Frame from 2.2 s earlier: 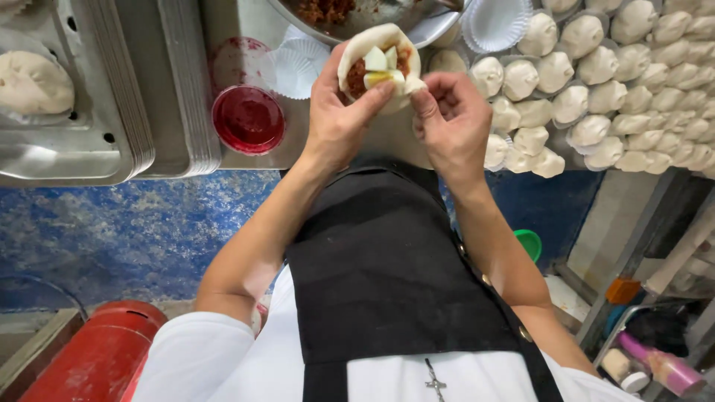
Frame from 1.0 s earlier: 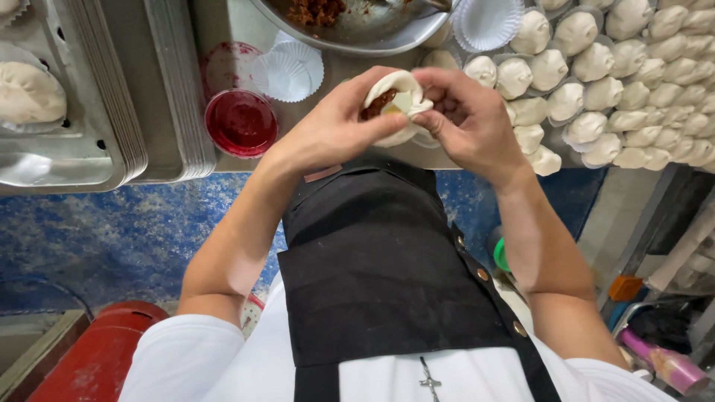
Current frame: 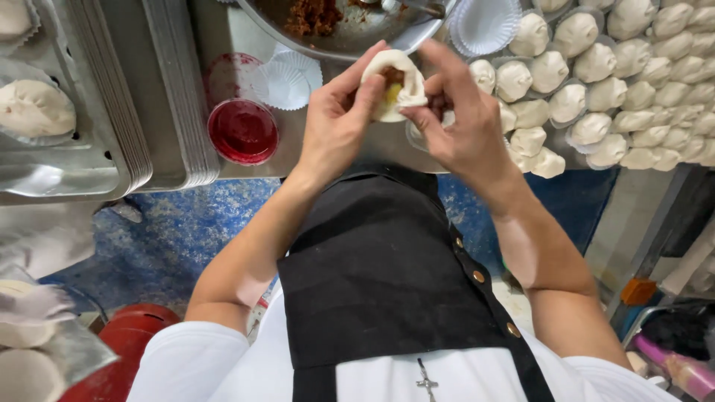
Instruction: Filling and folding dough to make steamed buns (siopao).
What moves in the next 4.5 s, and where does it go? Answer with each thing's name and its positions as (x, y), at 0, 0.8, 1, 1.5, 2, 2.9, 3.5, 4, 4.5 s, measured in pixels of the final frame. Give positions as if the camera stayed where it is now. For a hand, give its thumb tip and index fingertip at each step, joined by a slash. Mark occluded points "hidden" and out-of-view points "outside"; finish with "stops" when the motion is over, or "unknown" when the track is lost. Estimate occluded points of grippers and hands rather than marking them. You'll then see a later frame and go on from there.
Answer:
filled dough bun: (393, 85) (405, 80) (401, 85) (395, 114) (393, 96) (396, 105) (381, 96) (369, 94) (343, 90)
left hand: (381, 81)/(387, 46) (381, 78)/(399, 54) (367, 86)/(398, 54) (355, 106)/(405, 78) (344, 67)/(397, 61) (378, 76)/(406, 74) (331, 54)/(397, 63) (316, 55)/(383, 60) (282, 59)/(351, 55)
right hand: (402, 103)/(422, 71) (406, 94)/(424, 80) (416, 95)/(429, 86) (413, 129)/(419, 95) (417, 101)/(430, 84) (406, 111)/(414, 96) (428, 100)/(428, 94) (442, 94)/(447, 92) (442, 88)/(436, 62)

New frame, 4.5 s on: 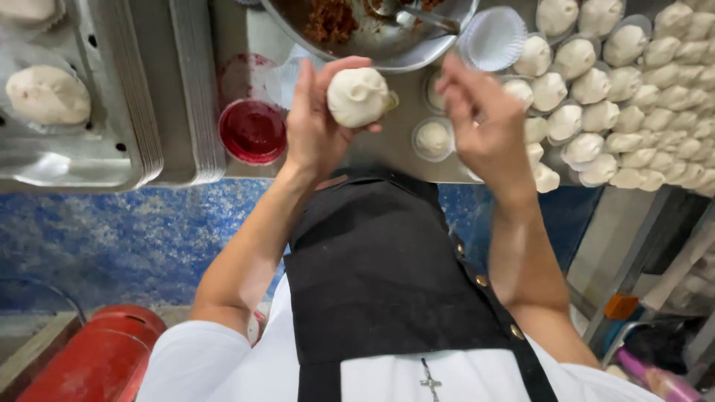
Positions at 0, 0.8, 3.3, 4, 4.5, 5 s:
filled dough bun: (357, 96) (445, 138) hidden hidden hidden hidden
white dough piece for a bun: (545, 178) (545, 178) (545, 178) (566, 145) (416, 123) (359, 122)
left hand: (301, 64)/(366, 64) (435, 101)/(438, 86) (536, 95)/(554, 52) (453, 89)/(471, 68) (370, 5)/outside outside
right hand: (453, 97)/(448, 73) (439, 158)/(459, 116) (621, 87)/(623, 84) (580, 142)/(574, 141) (448, 42)/outside (378, 123)/(395, 85)

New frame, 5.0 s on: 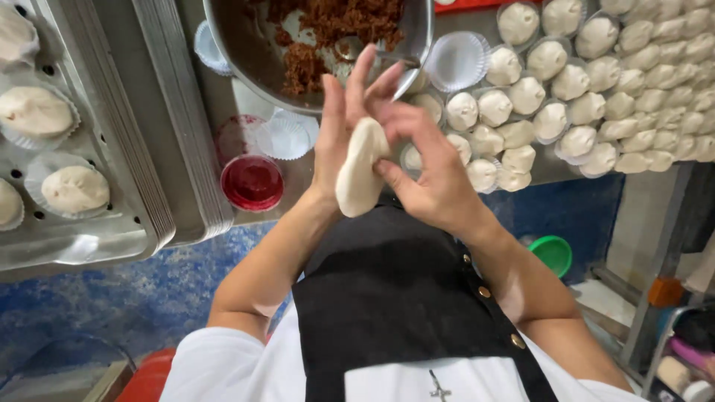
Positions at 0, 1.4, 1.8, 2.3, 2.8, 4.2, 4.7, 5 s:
white dough piece for a bun: (362, 168) (374, 121) (359, 94) (350, 66) (330, 114) (336, 93) (312, 118) (301, 142)
metal spoon: (380, 56) (369, 68) (370, 71) (382, 84) (385, 47) (379, 70) stops
left hand: (299, 80)/(361, 41) (371, 121)/(380, 118) (323, 78)/(351, 66) (316, 64)/(335, 41) (321, 103)/(327, 87) (340, 86)/(337, 74) (294, 108)/(306, 94) (283, 138)/(296, 120)
right hand: (379, 163)/(388, 132) (387, 76)/(378, 74) (410, 91)/(390, 71) (416, 99)/(402, 94) (414, 65)/(406, 53) (409, 118)/(401, 90) (416, 89)/(416, 66) (365, 143)/(360, 126)

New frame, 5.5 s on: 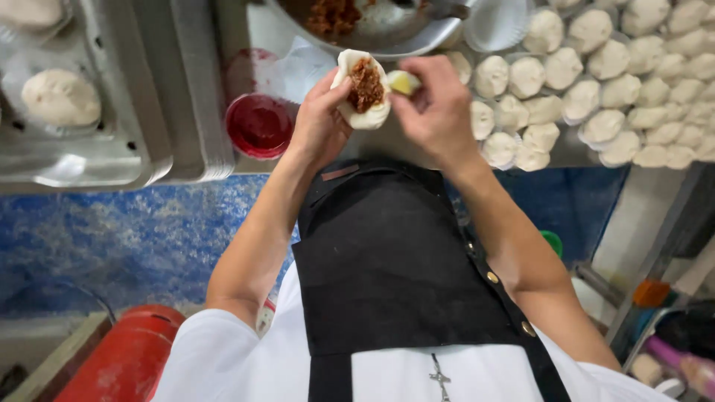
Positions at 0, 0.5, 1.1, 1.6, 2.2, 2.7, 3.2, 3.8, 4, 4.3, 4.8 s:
white dough piece for a bun: (362, 88) (383, 72) (401, 70) (416, 95) (420, 109) (425, 85) (434, 76) (428, 89) (428, 94) (429, 102) (421, 88)
boiled egg wedge: (402, 83) (384, 68) (405, 77) (423, 92) hidden hidden hidden hidden hidden hidden hidden
left hand: (346, 78)/(364, 61) (378, 72)/(381, 44) (416, 94)/(406, 48) (425, 106)/(436, 64) (425, 109)/(443, 69) (418, 88)/(423, 43) (412, 78)/(424, 42) (398, 95)/(440, 49) (407, 88)/(442, 71) (421, 77)/(447, 84) (393, 55)/(437, 61)
right hand: (393, 97)/(405, 72) (427, 99)/(429, 83) (430, 95)/(437, 85) (444, 103)/(455, 92) (436, 110)/(446, 95) (442, 100)/(461, 74) (441, 89)/(461, 78) (454, 104)/(456, 79) (451, 101)/(464, 84) (447, 111)/(458, 87) (446, 98)/(457, 80)

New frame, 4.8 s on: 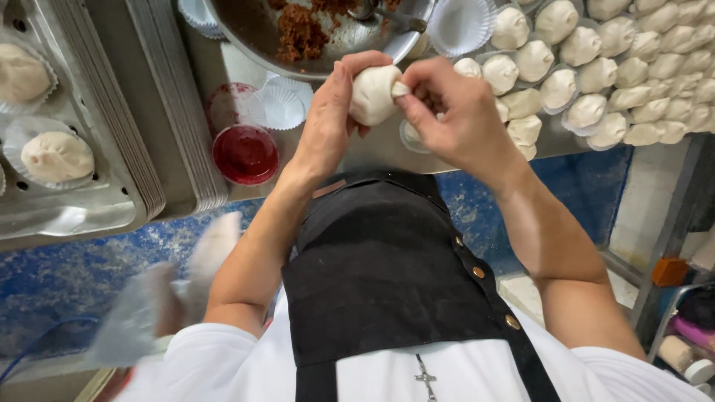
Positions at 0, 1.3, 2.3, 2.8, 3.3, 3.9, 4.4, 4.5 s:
white dough piece for a bun: (377, 94) (440, 83) (415, 110) (534, 97) outside (493, 8) stops
stack of white paper liners: (460, 23) (460, 23) (460, 23) (484, 19) (442, 43) (400, 49) (368, 84) (374, 75)
single white paper liner: hidden hidden (412, 99) (535, 84) outside (490, 4) hidden hidden
pleated bun in paper liner: hidden (412, 26) (412, 26) (412, 26) (412, 26) (412, 26) outside (439, 2)
left hand: (336, 69)/(386, 65) (407, 83)/(414, 61) (400, 81)/(413, 67) (493, 18)/(482, 11) (427, 32)/(423, 41) (378, 48)/(385, 51) (349, 90)/(357, 89) (357, 81)/(364, 81)
right hand: (399, 101)/(407, 82) (443, 96)/(456, 58) (431, 120)/(435, 81) (545, 94)/(560, 64) outside (454, 62)/(458, 46) (428, 8)/outside (438, 16)/outside

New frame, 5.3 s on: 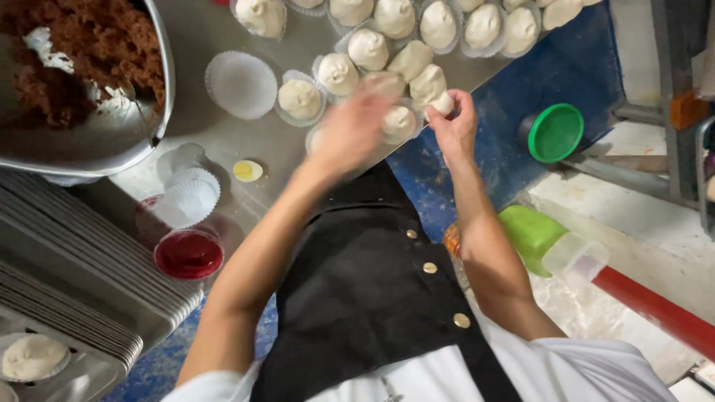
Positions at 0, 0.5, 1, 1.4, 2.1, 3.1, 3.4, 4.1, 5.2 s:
white dough piece for a bun: (441, 104) (492, 129) (334, 190) (86, 361) outside (107, 300) (119, 271) (129, 256) (138, 248)
metal spoon: (139, 112) (139, 112) (139, 112) (139, 112) (139, 112) (156, 118) (124, 76) (193, 119) (197, 124)
left hand: (383, 105)/(386, 87) (445, 76)/(435, 57) (287, 73)/(371, 34) (107, 193)/(150, 105) (153, 290)/(181, 239) (152, 256)/(161, 228) (174, 229)/(180, 206) (184, 222)/(189, 195) (164, 211)/(185, 184)
right hand: (427, 107)/(443, 94) (511, 136)/(521, 119) (392, 143)/(392, 109) (62, 255)/(127, 142) (147, 280)/(137, 271) (143, 156)/(151, 142) (103, 119)/(106, 111) (171, 136)/(170, 134) (176, 141)/(175, 140)

